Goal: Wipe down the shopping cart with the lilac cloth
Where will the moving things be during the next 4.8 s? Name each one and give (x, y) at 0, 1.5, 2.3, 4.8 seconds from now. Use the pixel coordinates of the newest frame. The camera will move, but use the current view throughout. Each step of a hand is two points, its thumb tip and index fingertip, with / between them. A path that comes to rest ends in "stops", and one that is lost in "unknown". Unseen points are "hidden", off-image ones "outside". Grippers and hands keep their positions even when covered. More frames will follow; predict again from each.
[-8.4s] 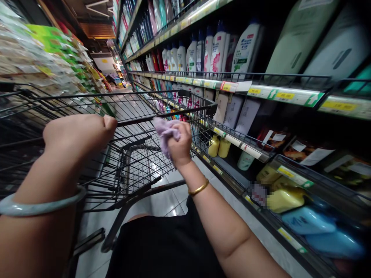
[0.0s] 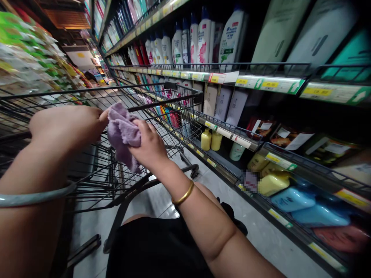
lilac cloth: (122, 134) (143, 141) (135, 151) (166, 139)
black wire shopping cart: (113, 147) (111, 151) (108, 152) hidden
left hand: (114, 111)/(95, 125) (123, 109)/(101, 128) (119, 110)/(97, 131) unknown
right hand: (127, 144)/(132, 125) (149, 144)/(149, 128) (146, 152)/(143, 138) (168, 141)/(173, 131)

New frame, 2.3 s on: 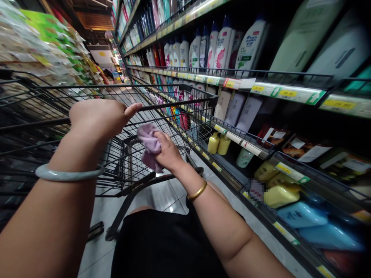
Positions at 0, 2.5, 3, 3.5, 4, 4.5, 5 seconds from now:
lilac cloth: (149, 144) (177, 137) (166, 137) (161, 139) (158, 134) (162, 133) (160, 130)
black wire shopping cart: (126, 143) hidden hidden (117, 137) (119, 133) (123, 133) (123, 133)
right hand: (158, 147)/(157, 133) (179, 139)/(184, 130) (166, 139)/(173, 129) (161, 139)/(167, 128) (158, 139)/(163, 129) (161, 139)/(167, 130) (156, 132)/(164, 121)

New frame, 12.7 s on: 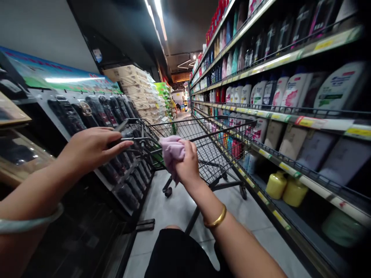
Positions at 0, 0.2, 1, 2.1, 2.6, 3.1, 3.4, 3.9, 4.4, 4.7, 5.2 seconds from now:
lilac cloth: (172, 154) (154, 152) (184, 154) (198, 126) (205, 114) (212, 123) (217, 119) (198, 129) (207, 125) (219, 119) (202, 132)
black wire shopping cart: hidden (186, 152) (158, 171) (177, 170) (177, 164) (183, 165) (185, 166) (185, 170) (188, 167) (189, 166) (185, 170)
right hand: (176, 157)/(175, 143) (161, 156)/(157, 144) (181, 147)/(185, 136) (195, 126)/(191, 116) (211, 115)/(205, 115) (210, 116)/(202, 114) (216, 110)/(213, 111) (183, 106)/(181, 114) unknown

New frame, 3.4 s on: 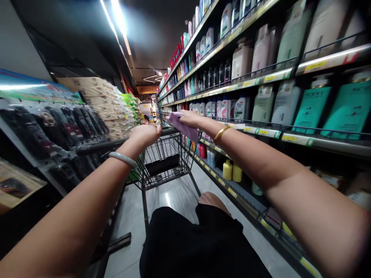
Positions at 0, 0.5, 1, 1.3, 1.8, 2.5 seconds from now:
lilac cloth: (182, 125) (171, 130) (176, 128) (183, 125) (174, 131) (156, 137)
left hand: (160, 129)/(155, 136) (176, 132)/(167, 109) (179, 130)/(173, 121) (182, 129)/(180, 120) (175, 137)/(172, 125) (155, 140)/(148, 128)
right hand: (181, 120)/(179, 121) (162, 118)/(161, 122) unknown

